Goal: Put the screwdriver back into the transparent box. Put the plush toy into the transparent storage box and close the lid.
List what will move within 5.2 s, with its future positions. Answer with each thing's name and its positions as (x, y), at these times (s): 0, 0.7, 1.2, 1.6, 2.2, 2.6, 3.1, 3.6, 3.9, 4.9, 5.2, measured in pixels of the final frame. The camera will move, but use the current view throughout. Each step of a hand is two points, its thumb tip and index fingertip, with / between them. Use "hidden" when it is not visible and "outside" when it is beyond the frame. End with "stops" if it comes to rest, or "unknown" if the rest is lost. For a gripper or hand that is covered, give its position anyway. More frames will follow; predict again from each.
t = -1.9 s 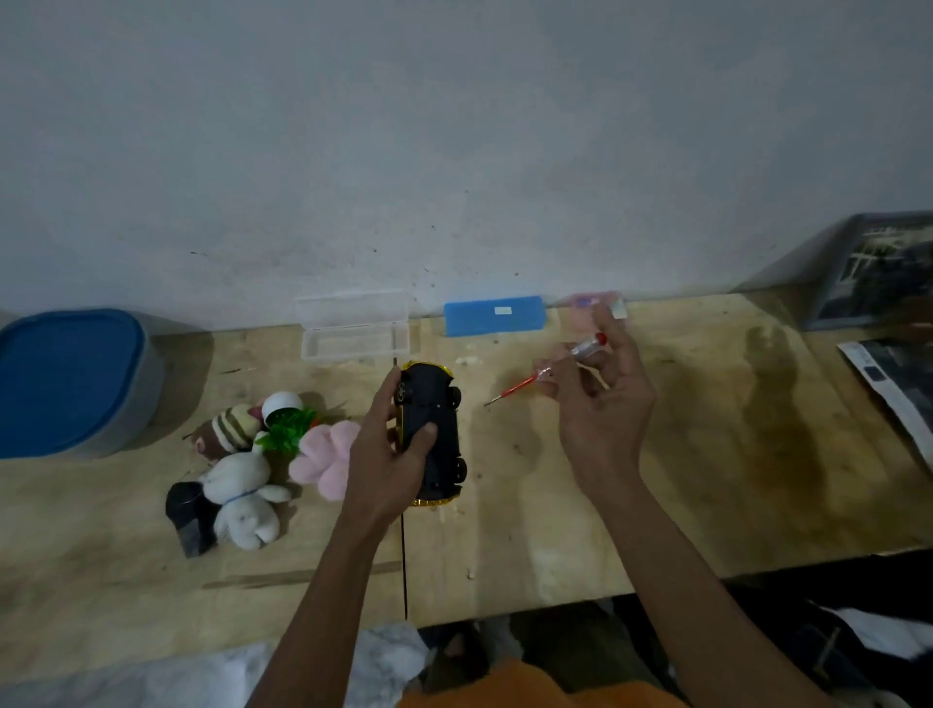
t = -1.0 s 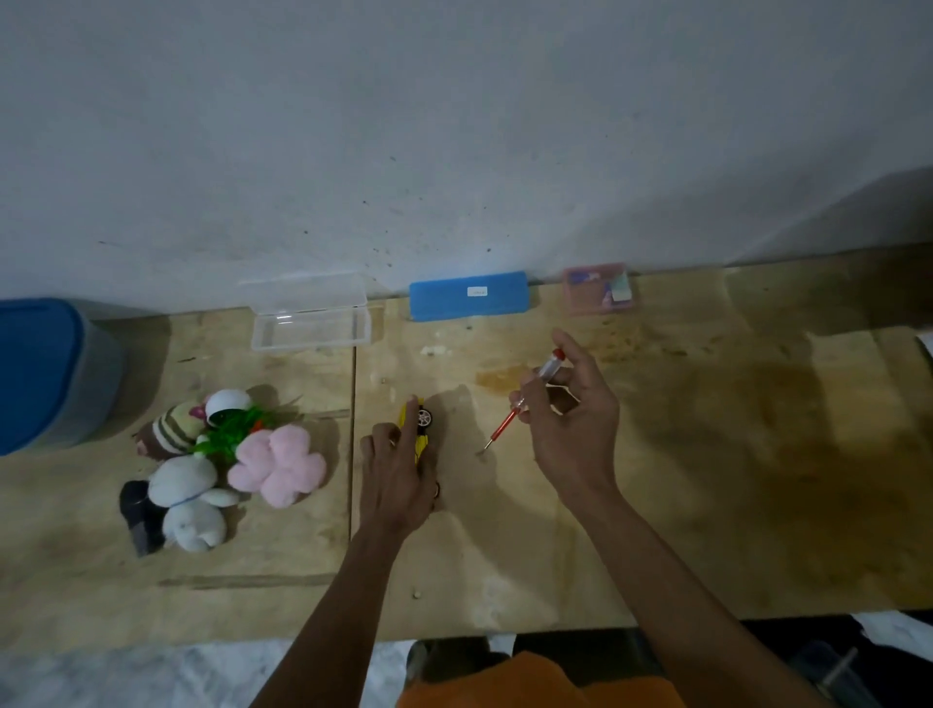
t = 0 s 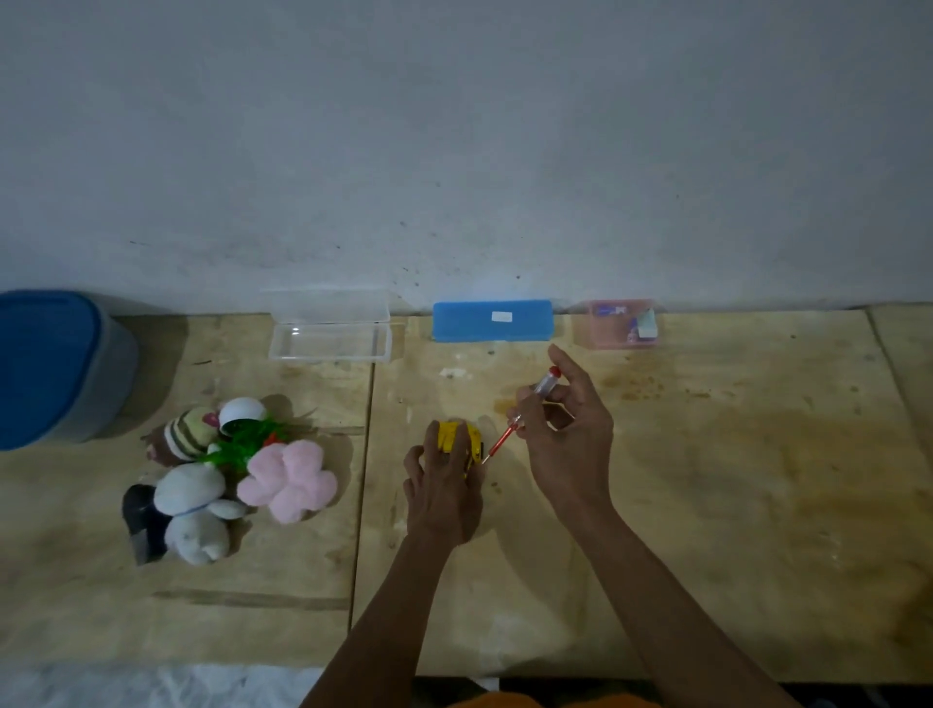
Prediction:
red screwdriver: (523, 412) (283, 319) (311, 340) (315, 331) hidden hidden hidden hidden hidden hidden hidden
left hand: (478, 459)/(461, 419) (266, 350)/(249, 318) (283, 349)/(279, 326) (283, 349)/(278, 324) (284, 363)/(292, 335) (292, 339)/(296, 326) (265, 355)/(264, 320) (82, 521)/(86, 497) outside outside outside
right hand: (526, 388)/(550, 349) (290, 325)/(288, 316) (324, 341)/(318, 333) (354, 316)/(343, 283) (361, 358)/(347, 338) (372, 355)/(349, 330) (327, 351)/(326, 318) (170, 493)/(165, 472) (50, 467)/(43, 449) (15, 389)/(55, 355) (38, 381)/(72, 355)

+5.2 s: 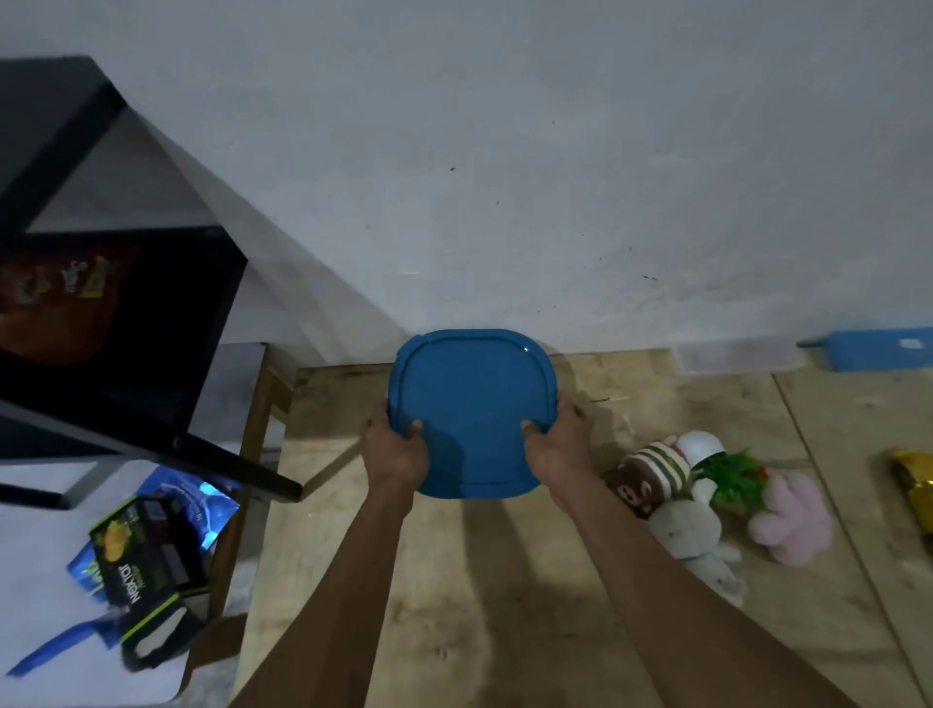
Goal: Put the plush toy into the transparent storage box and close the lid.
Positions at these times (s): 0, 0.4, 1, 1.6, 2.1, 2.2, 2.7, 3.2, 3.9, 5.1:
blue container lid: (472, 413) (468, 409) (465, 405) (479, 452) (492, 626) (490, 616) stops
white bunny plush: (695, 545) (695, 545) (695, 545) (695, 545) (695, 545) (695, 545) (695, 545) (695, 545) (702, 547) (632, 509)
pink flower plush: (790, 517) (790, 517) (790, 517) (790, 517) (790, 517) (790, 517) (790, 517) (786, 508) (773, 524) (715, 483)
left hand: (418, 418)/(398, 400) (418, 412)/(388, 396) (439, 420)/(387, 395) (461, 485)/(379, 444) (479, 674)/(396, 630) (470, 663)/(396, 621) (477, 620)/(411, 598) (738, 565)/(650, 521) (743, 540)/(671, 507) (666, 509)/(601, 470)
right hand: (531, 418)/(545, 392) (521, 406)/(549, 383) (505, 412)/(542, 379) (526, 473)/(588, 422) (553, 652)/(595, 595) (549, 641)/(590, 589) (583, 626)/(592, 593) (801, 513)/(839, 475) (784, 520)/(798, 474) (738, 491)/(720, 432)

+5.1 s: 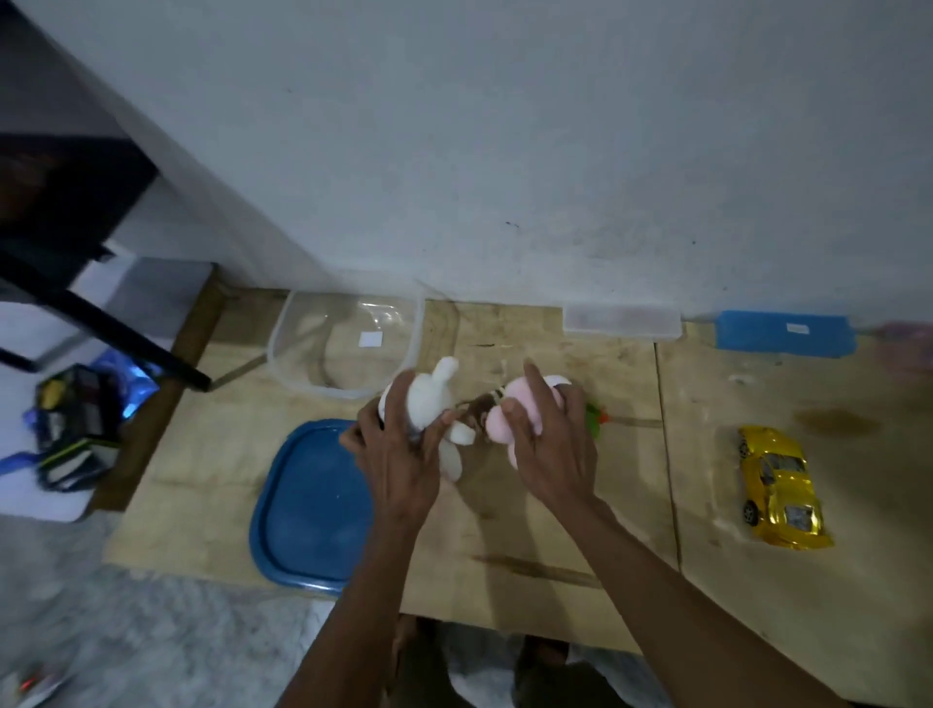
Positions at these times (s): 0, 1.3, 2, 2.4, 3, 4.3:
white bunny plush: (427, 413) (345, 322) stops
pink flower plush: (522, 412) (373, 320) stops
brown striped bee plush: (483, 410) (483, 410) (483, 410) (516, 401) (443, 378) (321, 348)
toy plant in white pot: (577, 404) (577, 404) (577, 404) (556, 400) (511, 363) (337, 345)
left hand: (449, 414)/(410, 379) (341, 339)/(329, 302) (420, 314)/(411, 287) (523, 401)/(515, 371) (443, 361)/(432, 344) (310, 317)/(320, 323)
right hand: (513, 408)/(529, 365) (361, 317)/(385, 297) (521, 336)/(543, 322) (549, 391)/(561, 365) (508, 353)/(526, 330) (353, 324)/(369, 294)

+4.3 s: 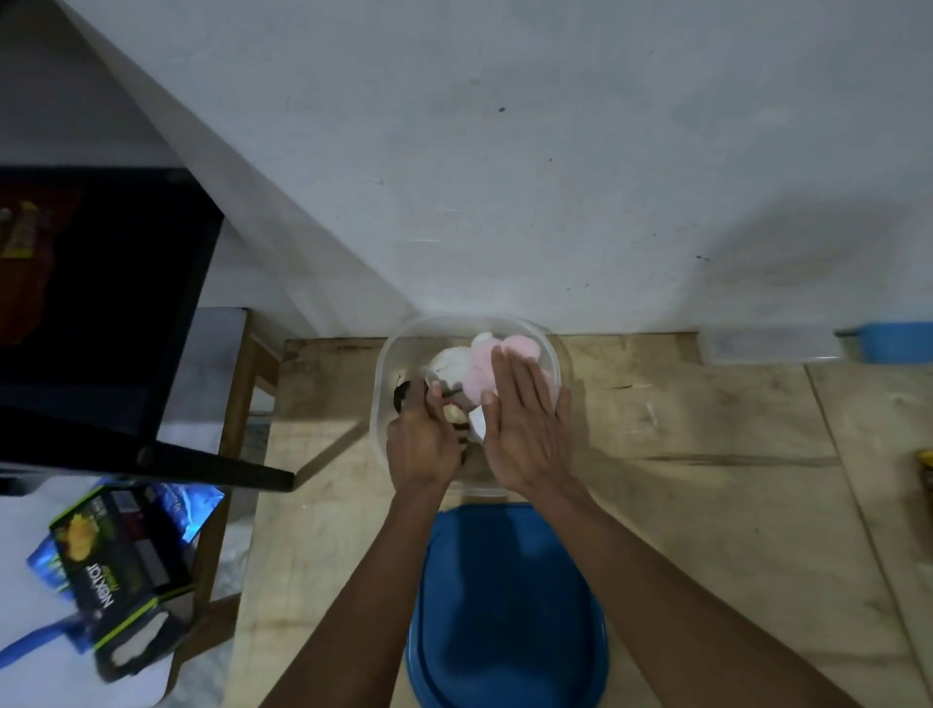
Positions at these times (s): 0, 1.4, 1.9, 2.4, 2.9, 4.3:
blue container lid: (506, 613) (511, 684) (479, 499) (465, 407) stops
brown striped bee plush: (449, 423) (449, 493) hidden hidden hidden hidden
toy plant in white pot: (487, 426) (522, 482) hidden hidden hidden hidden
left hand: (429, 386)/(425, 384) (451, 694)/(400, 639) (418, 494)/(373, 454) (417, 386)/(387, 359) (418, 388)/(383, 361) (453, 394)/(404, 358)
right hand: (494, 391)/(502, 348) (597, 668)/(623, 611) (558, 478)/(601, 431) (528, 389)/(567, 361) (525, 386)/(562, 353) (503, 388)/(543, 352)

